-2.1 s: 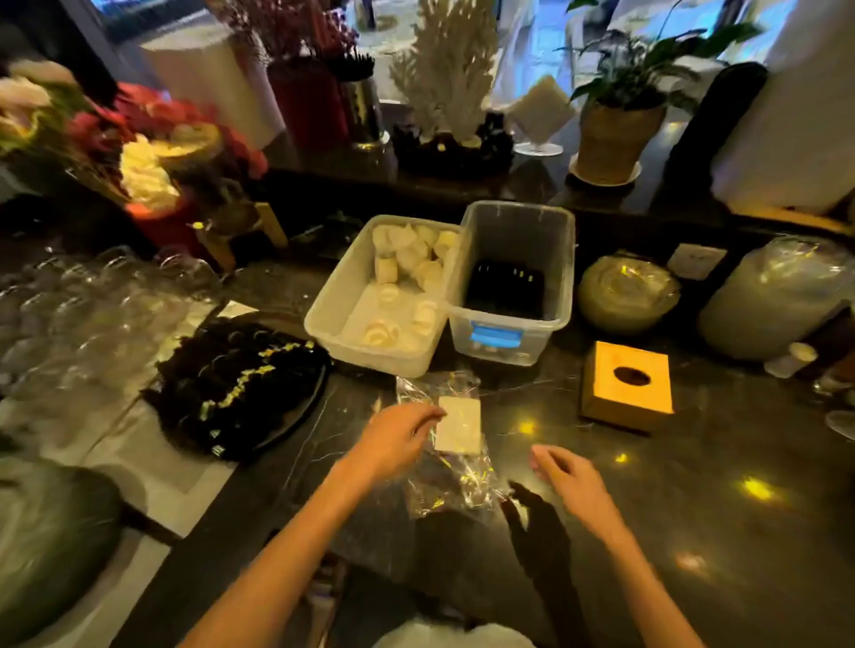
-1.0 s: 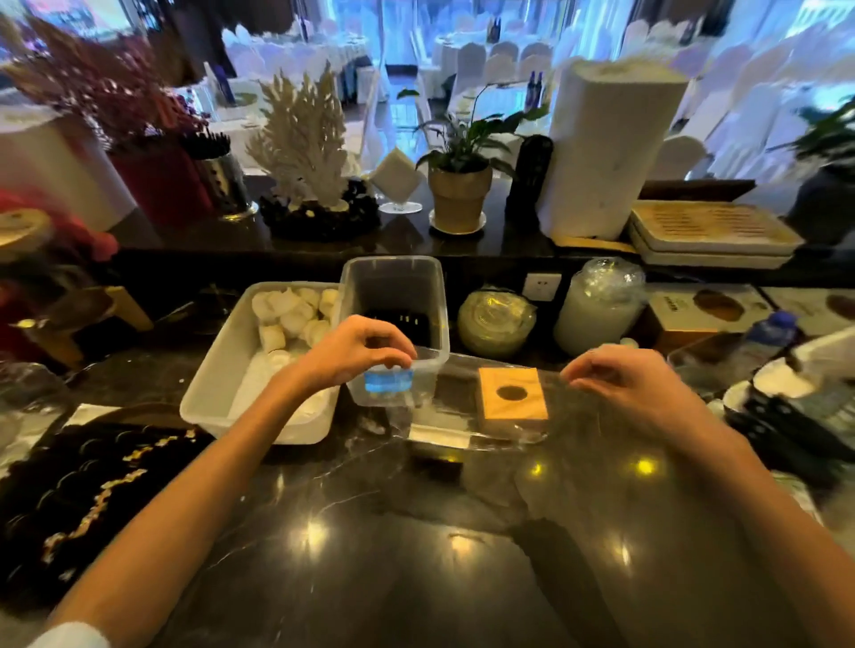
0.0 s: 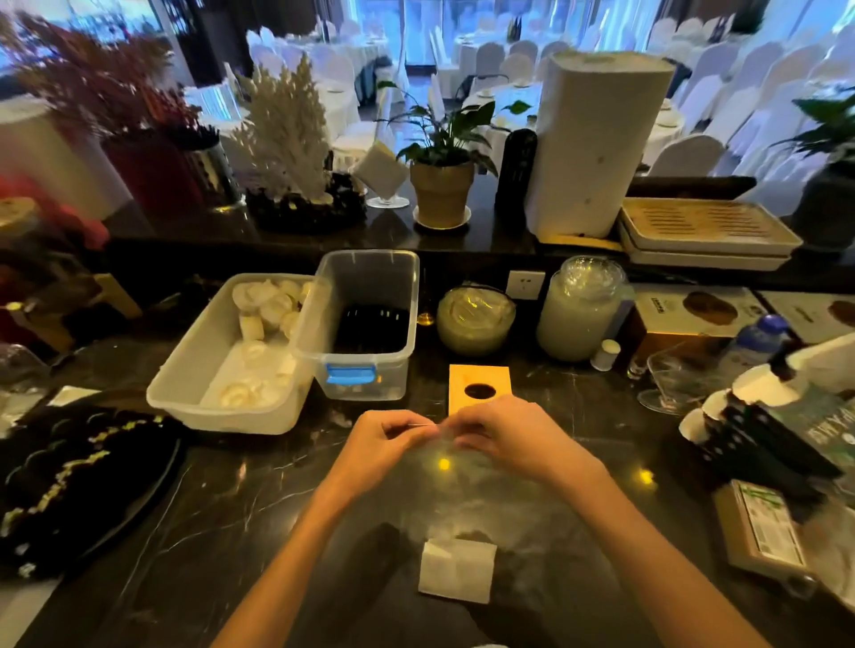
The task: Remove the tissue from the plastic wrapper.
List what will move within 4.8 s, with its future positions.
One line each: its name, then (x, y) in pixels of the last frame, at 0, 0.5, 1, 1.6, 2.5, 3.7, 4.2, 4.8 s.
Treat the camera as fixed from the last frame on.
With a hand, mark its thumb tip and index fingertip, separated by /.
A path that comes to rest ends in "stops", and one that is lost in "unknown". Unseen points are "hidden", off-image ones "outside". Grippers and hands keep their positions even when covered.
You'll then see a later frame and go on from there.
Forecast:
clear plastic wrapper: (461, 514) (498, 481) (481, 503) (486, 489) (489, 454) (488, 443) (482, 429) (437, 419)
white tissue stack: (457, 569) (448, 517) (470, 542) (493, 539) (476, 514) (507, 492) (524, 502) (461, 439)
left hand: (430, 431)/(440, 429) (437, 435)/(447, 427) (455, 439)/(417, 363) (491, 408)/(506, 400) (420, 391)/(435, 383) (538, 408)/(541, 376) (485, 355)/(485, 358) (499, 363)/(499, 356)
right hand: (450, 442)/(439, 423) (576, 387)/(582, 394) (498, 448)/(462, 379) (511, 411)/(509, 391) (556, 446)/(581, 394) (527, 435)/(555, 387) (553, 430)/(571, 384) (506, 409)/(499, 369)

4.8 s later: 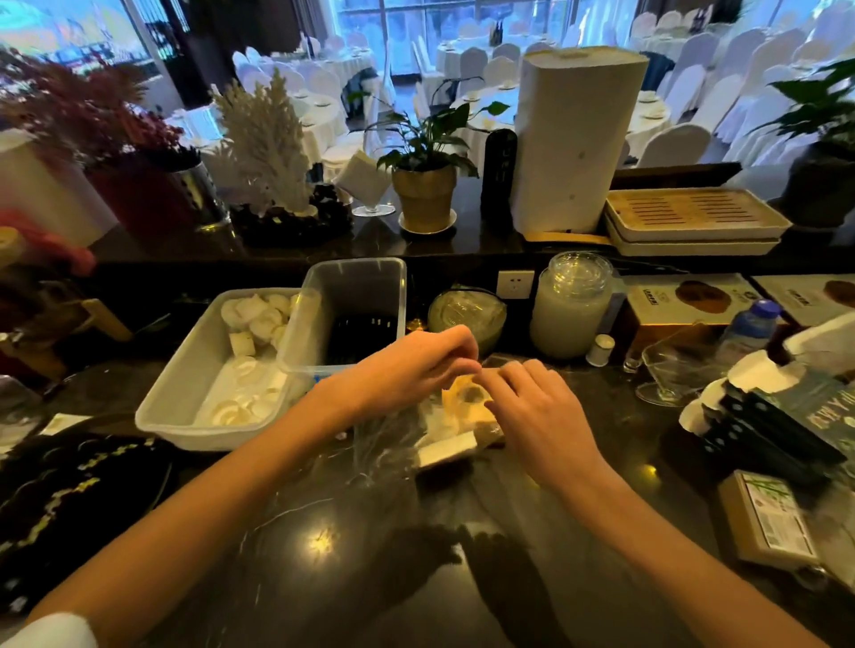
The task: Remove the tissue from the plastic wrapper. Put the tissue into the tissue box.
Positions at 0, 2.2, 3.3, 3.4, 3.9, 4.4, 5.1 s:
clear plastic wrapper: (421, 430) (397, 468) (408, 554) (413, 544) (338, 547) (336, 549) (331, 548)
white tissue stack: (446, 449) (416, 479) (573, 538) (571, 538) (586, 541) (593, 554) (593, 554)
left hand: (479, 368)/(480, 361) (423, 395)/(420, 375) (436, 630)/(425, 616) (439, 573)/(441, 558) (373, 554)/(374, 508) (409, 478)/(403, 453) (452, 407)/(448, 395)
right hand: (493, 415)/(483, 374) (316, 418)/(312, 409) (573, 530)/(589, 520) (571, 527)/(590, 517) (587, 536)/(613, 519) (571, 480)/(592, 464) (500, 407)/(503, 400)

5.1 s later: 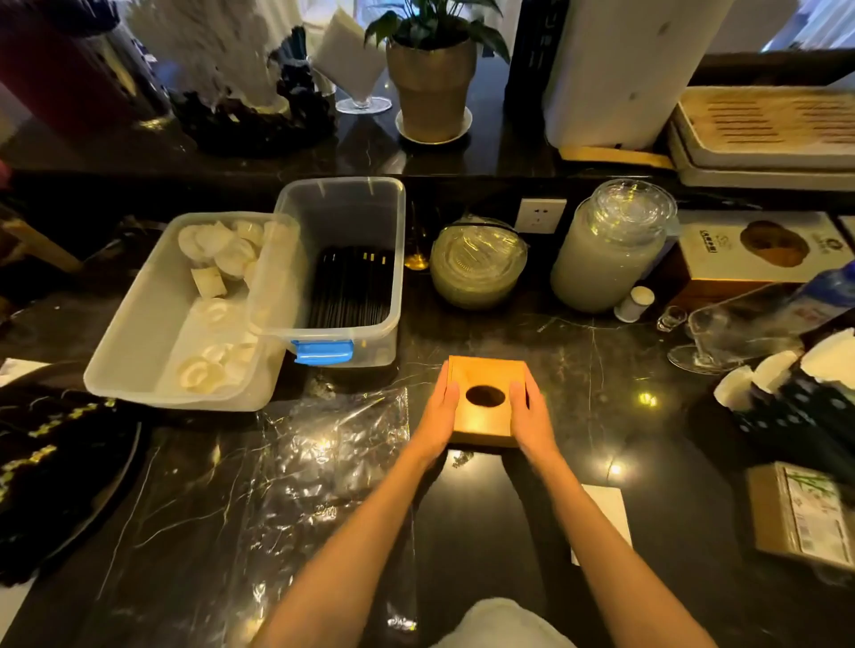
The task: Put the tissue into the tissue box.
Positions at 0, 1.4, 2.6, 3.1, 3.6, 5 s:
white tissue stack: (604, 518) (604, 518) (585, 519) (627, 540) (626, 523) (513, 521)
wooden tissue box: (485, 401) (494, 543) (485, 521) stops
left hand: (459, 380)/(453, 361) (448, 524)/(450, 491) (594, 563)/(594, 551) (627, 571)/(626, 532) (626, 559)/(622, 516) (451, 559)/(447, 510)
right hand: (515, 380)/(517, 366) (502, 492)/(499, 474) (629, 554)/(622, 531) (667, 578)/(660, 540) (662, 554)/(663, 501) (526, 525)/(512, 492)

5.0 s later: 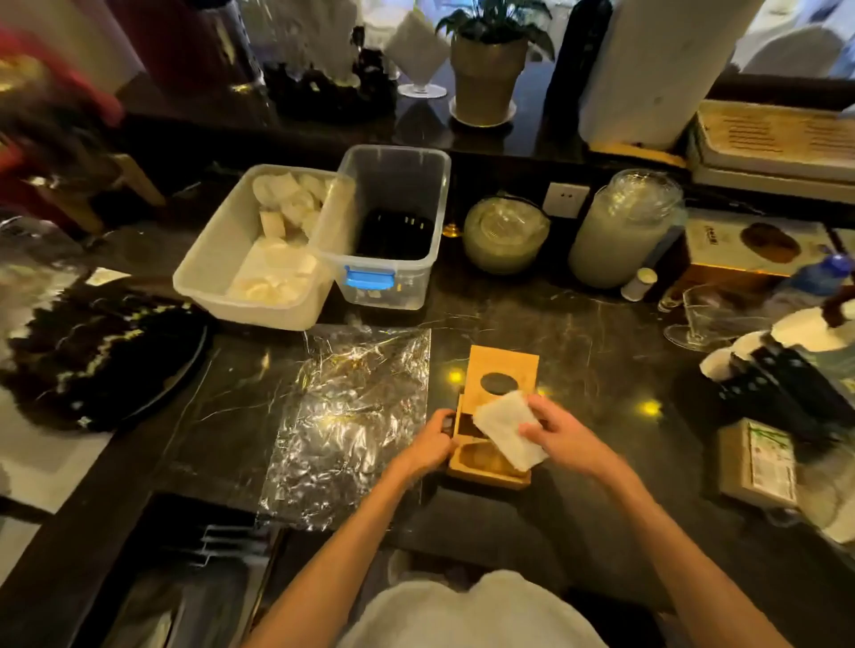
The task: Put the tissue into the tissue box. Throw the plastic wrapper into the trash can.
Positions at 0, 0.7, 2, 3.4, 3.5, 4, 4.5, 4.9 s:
clear plastic wrapper: (350, 425) (350, 425) (350, 425) (350, 425) (350, 425) (350, 425) (378, 416) (433, 289)
white tissue stack: (510, 430) (481, 455) (487, 453) hidden hidden hidden hidden hidden
wooden tissue box: (492, 434) (492, 428) (493, 432) (510, 300) stops
left hand: (457, 450)/(457, 418) (451, 447)/(446, 410) (457, 380)/(490, 387) (495, 298)/(489, 280) (498, 298)/(486, 279) (292, 382)/(283, 380) (299, 386)/(304, 386) (338, 283)/(354, 256)
right hand: (522, 427)/(513, 403) (477, 444)/(482, 440) (576, 394)/(527, 389) (533, 313)/(539, 284) (533, 312)/(539, 285) (426, 394)/(428, 401) (438, 395)/(441, 389) (509, 317)/(509, 291)

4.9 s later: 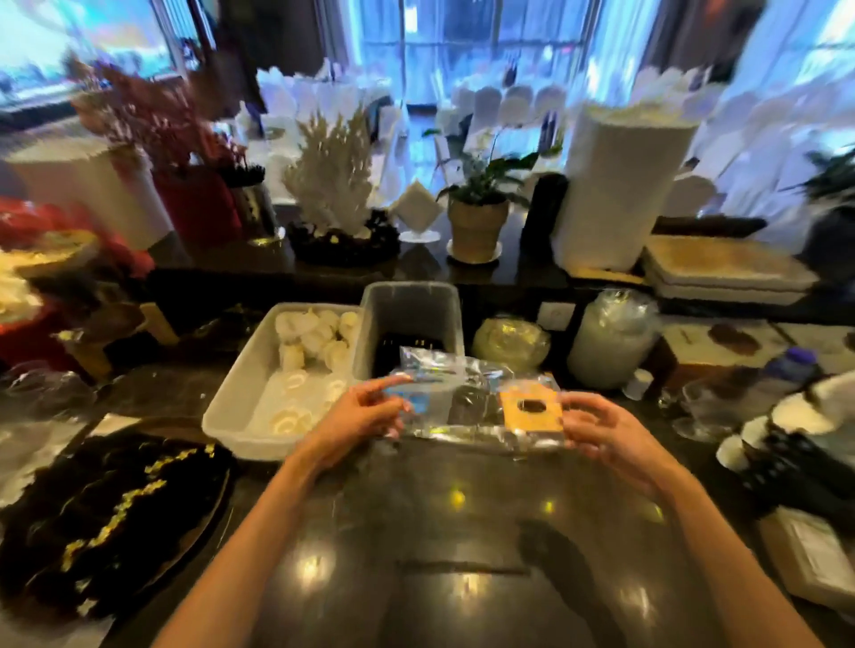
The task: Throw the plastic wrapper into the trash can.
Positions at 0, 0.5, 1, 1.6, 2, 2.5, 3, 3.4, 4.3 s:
clear plastic wrapper: (478, 405) (529, 190) (510, 202) (522, 207) (487, 221) (471, 226) (487, 259) (533, 292) (677, 445)
left hand: (402, 409)/(413, 382) (422, 183)/(437, 153) (391, 180)/(421, 162) (479, 187)/(491, 167) (439, 183)/(439, 178) (433, 204)/(421, 190) (428, 222)/(442, 227) (462, 270)/(473, 253) (587, 392)/(619, 399)
right hand: (565, 426)/(556, 401) (643, 192)/(647, 168) (638, 118)/(609, 123) (545, 65)/(524, 10) (567, 221)/(543, 231) (530, 305)/(523, 308) (545, 246)/(540, 228) (597, 294)/(588, 265) (784, 442)/(805, 344)

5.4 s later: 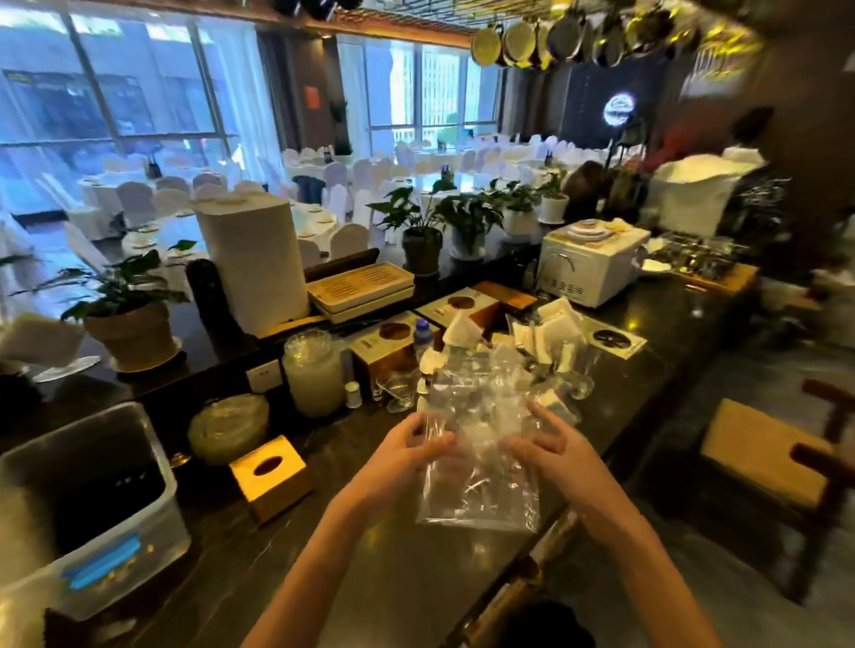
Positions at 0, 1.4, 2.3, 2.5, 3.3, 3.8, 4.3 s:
clear plastic wrapper: (478, 448) (571, 469) (655, 605) outside hidden hidden hidden
left hand: (456, 436)/(458, 419) (509, 440)/(526, 412) (633, 581)/(632, 572) (587, 637)/(585, 629) (542, 637)/(533, 617) (538, 640)/(534, 628) (539, 636)/(536, 626)
right hand: (502, 441)/(524, 397) (605, 480)/(614, 436) (686, 632)/(679, 619) outside outside/(572, 646) outside/(560, 644) (548, 640)/(567, 630)

